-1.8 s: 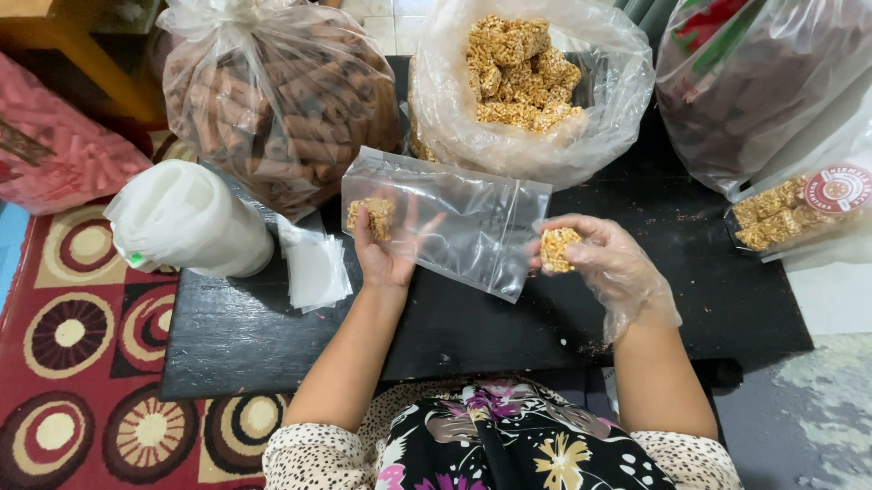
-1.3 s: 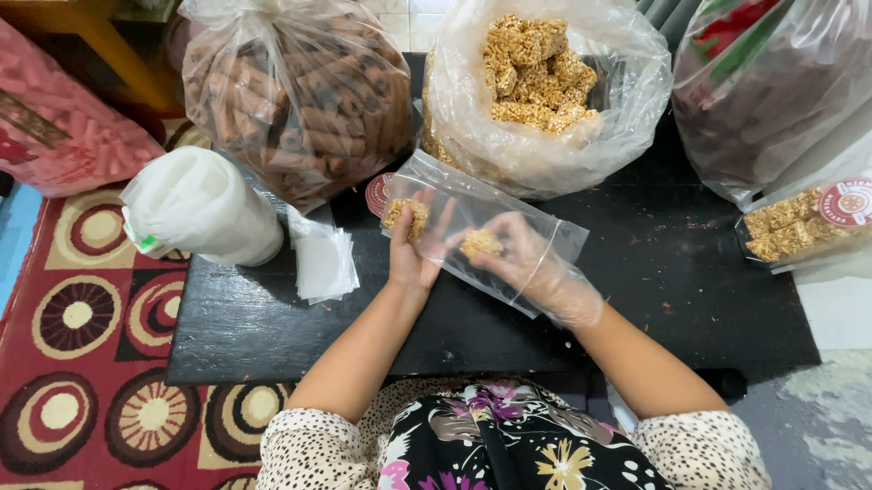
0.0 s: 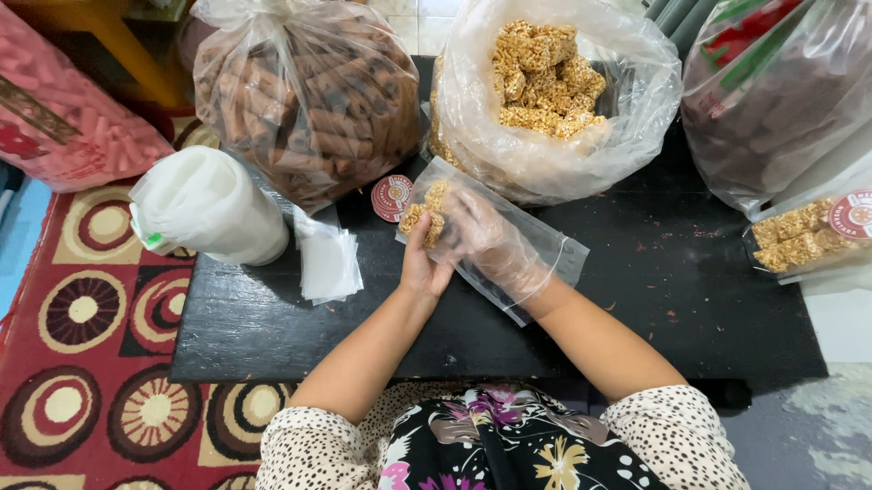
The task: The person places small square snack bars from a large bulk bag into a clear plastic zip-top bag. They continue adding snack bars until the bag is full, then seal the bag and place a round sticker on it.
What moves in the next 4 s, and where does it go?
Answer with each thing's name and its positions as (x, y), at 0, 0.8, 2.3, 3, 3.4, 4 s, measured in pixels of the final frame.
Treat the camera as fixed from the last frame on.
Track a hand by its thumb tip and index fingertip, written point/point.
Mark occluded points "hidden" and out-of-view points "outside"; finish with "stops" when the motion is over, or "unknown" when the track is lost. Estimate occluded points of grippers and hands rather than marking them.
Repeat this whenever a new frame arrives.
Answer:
clear zip-top bag: (492, 241) (495, 244) (467, 226) (468, 229) (469, 229) (484, 236)
square puffed snack bar: (418, 222) (419, 222) (388, 216) (390, 217) (391, 218) (406, 218)
square puffed snack bar: (439, 197) (439, 193) (403, 187) (408, 188) (409, 189) (427, 191)
square puffed snack bar: hidden hidden hidden (633, 145) (565, 261) (478, 239)
left hand: (423, 213)/(440, 212) (423, 209)/(445, 207) (389, 205)/(400, 197) (391, 205)/(405, 198) (391, 205)/(416, 201) (411, 205)/(434, 204)
right hand: (441, 233)/(447, 200) (479, 223)/(449, 204) (523, 60)/(538, 39) (651, 145)/(620, 124) (573, 264)/(557, 244) (479, 236)/(475, 216)

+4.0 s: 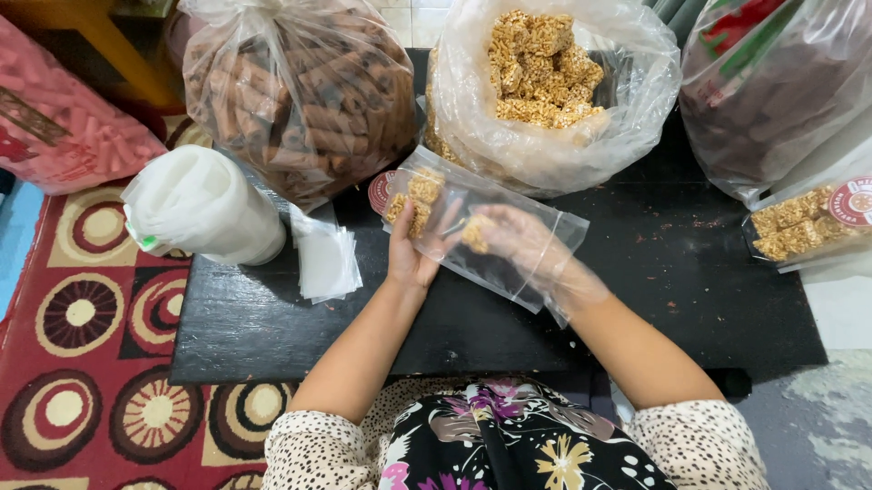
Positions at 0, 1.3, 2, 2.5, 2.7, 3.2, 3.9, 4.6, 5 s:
clear zip-top bag: (484, 229) (486, 234) (489, 238) (484, 238) (484, 237) (465, 220) (450, 217) stops
square puffed snack bar: (405, 212) (412, 209) (413, 209) (409, 204) (409, 203) (383, 209) (372, 214) stops
square puffed snack bar: (425, 185) (436, 187) (434, 184) (434, 183) (432, 182) (399, 180) (381, 184) stops
square puffed snack bar: (478, 233) (439, 201) (428, 197) (422, 194) (421, 192) (391, 194) hidden hidden hidden
square puffed snack bar: hidden hidden hidden hidden hidden hidden hidden (548, 41) (560, 72)
left hand: (410, 199)/(433, 197) (423, 203)/(444, 205) (426, 203)/(442, 202) (425, 198)/(440, 197) (428, 196)/(443, 197) (397, 196)/(413, 190) (378, 203)/(390, 194) stops
right hand: (480, 230)/(475, 209) (447, 201)/(453, 196) (449, 217)/(442, 195) (456, 237)/(427, 228) (455, 234)/(425, 227) (470, 242)/(465, 235) (585, 63)/(573, 52) (545, 63)/(555, 21) (545, 91)/(547, 48)

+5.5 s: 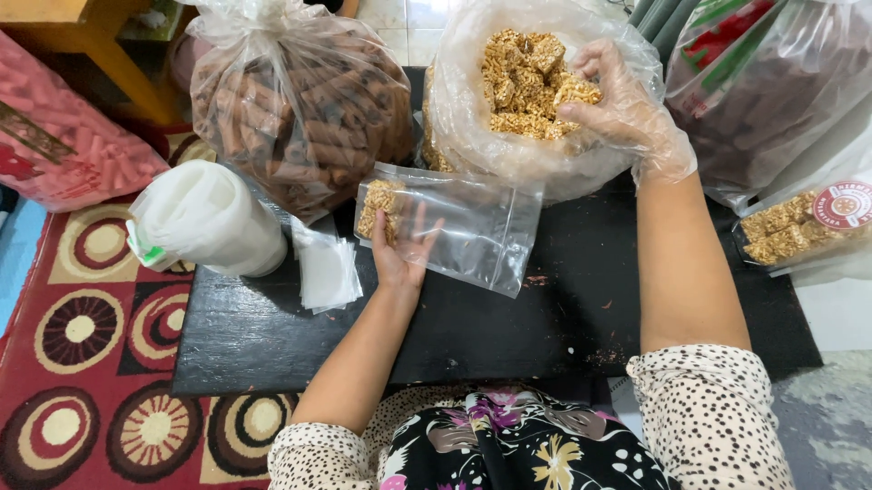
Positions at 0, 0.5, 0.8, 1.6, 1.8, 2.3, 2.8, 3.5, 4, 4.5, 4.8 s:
square puffed snack bar: (578, 94) (577, 96) (614, 187) (482, 253) (453, 246) (421, 235) (415, 235) stops
square puffed snack bar: hidden hidden hidden hidden hidden hidden hidden hidden (536, 51) (584, 86) (599, 201)
left hand: (381, 211)/(391, 204) (381, 211)/(388, 206) (380, 212)/(386, 207) (386, 209)/(404, 212) (392, 208)/(409, 208) (389, 211)/(415, 204) (382, 211)/(406, 203) (372, 211)/(390, 202) (374, 209)/(391, 201) (375, 211)/(393, 202) (375, 211)/(396, 207)
right hand: (566, 111)/(573, 73) (557, 112)/(557, 85) (612, 197)/(595, 171) (483, 269)/(473, 231) (445, 263)/(448, 233) (418, 260)/(420, 232) (428, 252)/(417, 217) (582, 101)/(574, 95) (561, 82)/(540, 56) (596, 70)/(589, 80) (612, 196)/(595, 179)

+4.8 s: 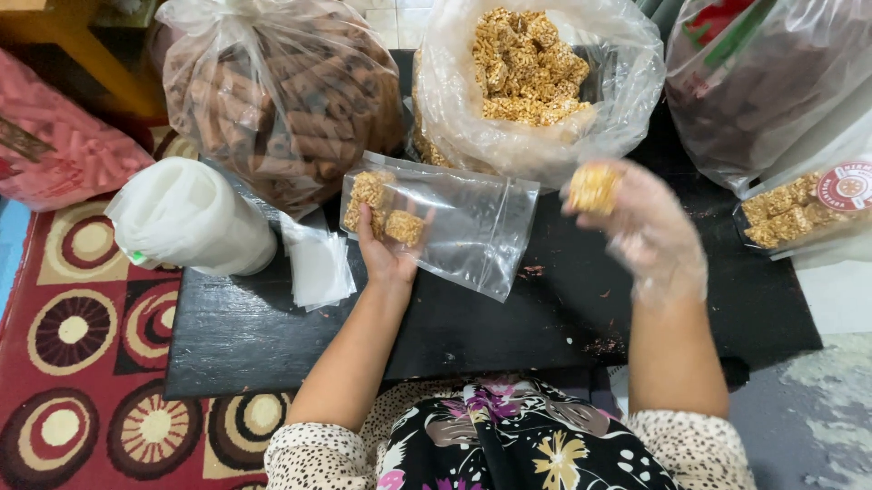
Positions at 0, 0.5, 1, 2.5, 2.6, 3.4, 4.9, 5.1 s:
clear zip-top bag: (440, 223) (444, 224) (453, 225) (456, 227) (459, 227) (466, 227) (436, 217) (441, 219)
square puffed snack bar: (360, 215) (363, 216) (374, 215) (372, 209) (373, 209) (385, 208) (350, 217) (357, 218)
square puffed snack bar: (369, 188) (375, 190) (388, 187) (398, 177) (401, 177) (408, 178) (363, 183) (367, 187)
square puffed snack bar: (405, 227) (405, 229) (414, 228) (412, 230) (415, 231) (423, 227) (396, 221) (400, 222)
square puffed snack bar: (594, 189) (520, 245) (445, 222) (388, 193) (389, 193) (399, 193) (360, 200) (365, 202)
left hand: (362, 205)/(385, 199) (367, 204)/(390, 198) (382, 209)/(403, 202) (403, 208)/(417, 189) (405, 211)/(420, 188) (428, 216)/(429, 198) (379, 209)/(391, 195) (383, 211)/(398, 195)
right hand: (608, 184)/(590, 166) (506, 263)/(513, 225) (437, 237)/(448, 203) (419, 249)/(406, 215) (422, 246)/(409, 214) (434, 241)/(419, 192) (472, 235)/(452, 223) (471, 237)/(482, 229)

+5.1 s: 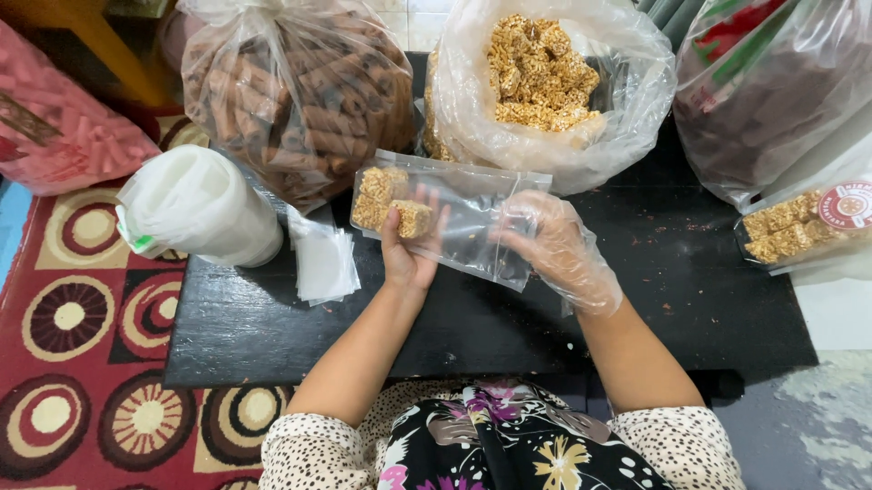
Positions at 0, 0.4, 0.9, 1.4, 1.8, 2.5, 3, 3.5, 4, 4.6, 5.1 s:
clear zip-top bag: (451, 218) (449, 220) (448, 220) (449, 220) (450, 221) (448, 220) (447, 220) (447, 222) (462, 223) (468, 226) (473, 226)
square puffed snack bar: (368, 212) (365, 211) (364, 211) (363, 209) (364, 210) (364, 209) (364, 208) (366, 208) (378, 208) (386, 212) (390, 210)
square puffed snack bar: (380, 182) (377, 182) (375, 180) (376, 178) (376, 179) (378, 179) (377, 179) (379, 180) (395, 180) (404, 182) (410, 180)
square puffed snack bar: (410, 219) (408, 219) (406, 218) (407, 217) (406, 218) (408, 217) (406, 217) (407, 218) (419, 220) (429, 223) (431, 223)
square puffed snack bar: hidden hidden hidden hidden hidden (553, 90) (584, 76) (585, 227) (493, 239) (466, 206) (446, 196)
left hand: (394, 207)/(409, 192) (391, 210)/(404, 192) (390, 209)/(404, 193) (391, 208)/(401, 196) (390, 208)/(402, 197) (392, 207)/(401, 195) (390, 208)/(402, 192) (389, 206)/(408, 193) (408, 211)/(422, 200) (418, 211)/(429, 202) (428, 214)/(439, 203)
right hand: (485, 236)/(495, 228) (576, 153)/(574, 156) (504, 98)/(511, 54) (499, 91)/(504, 49) (523, 80)/(528, 30) (547, 107)/(541, 86) (582, 79)/(589, 46) (598, 224)/(567, 201) (485, 254)/(489, 224) (466, 231)/(457, 208) (454, 214)/(446, 194)

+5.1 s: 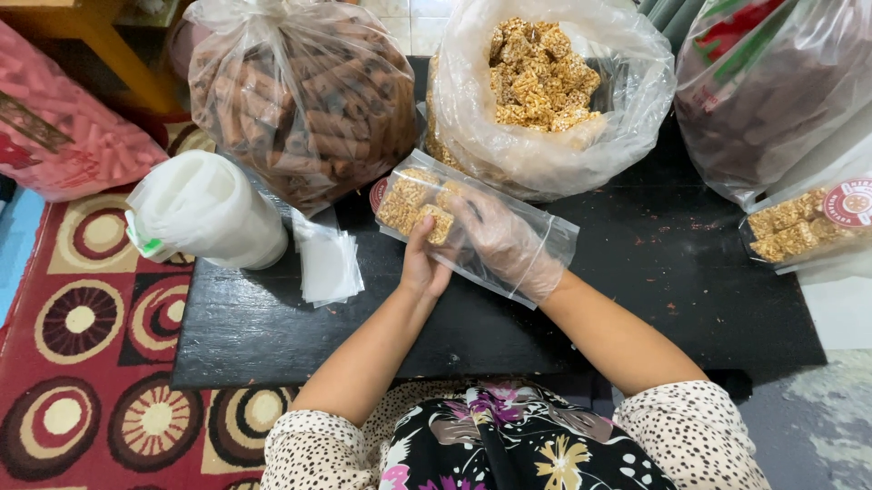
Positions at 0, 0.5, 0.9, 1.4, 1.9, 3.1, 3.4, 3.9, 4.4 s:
clear zip-top bag: (476, 227) (473, 230) (472, 230) (450, 219) stops
square puffed snack bar: (394, 212) (390, 212) (389, 212) (366, 212) stops
square puffed snack bar: (413, 182) (407, 183) (407, 184) (377, 181) stops
square puffed snack bar: (435, 225) (429, 222) (426, 226) (407, 216) stops
square puffed snack bar: (448, 197) (436, 192) (438, 195) (414, 183) stops
square puffed snack bar: hidden hidden hidden hidden hidden hidden hidden (555, 115) (573, 80)
left hand: (431, 216)/(443, 205) (426, 219)/(443, 210) (424, 212)/(438, 200) (397, 212)/(410, 202) (397, 211)/(396, 222) (396, 210)/(401, 208) (396, 209)/(397, 213) stops
right hand: (457, 215)/(448, 195) (469, 221)/(440, 200) (477, 232)/(435, 212) (568, 207)/(549, 201) (537, 86)/(530, 62) (568, 97)/(536, 92) (542, 126)/(530, 111) (542, 118)/(529, 109) (572, 59)/(567, 65)

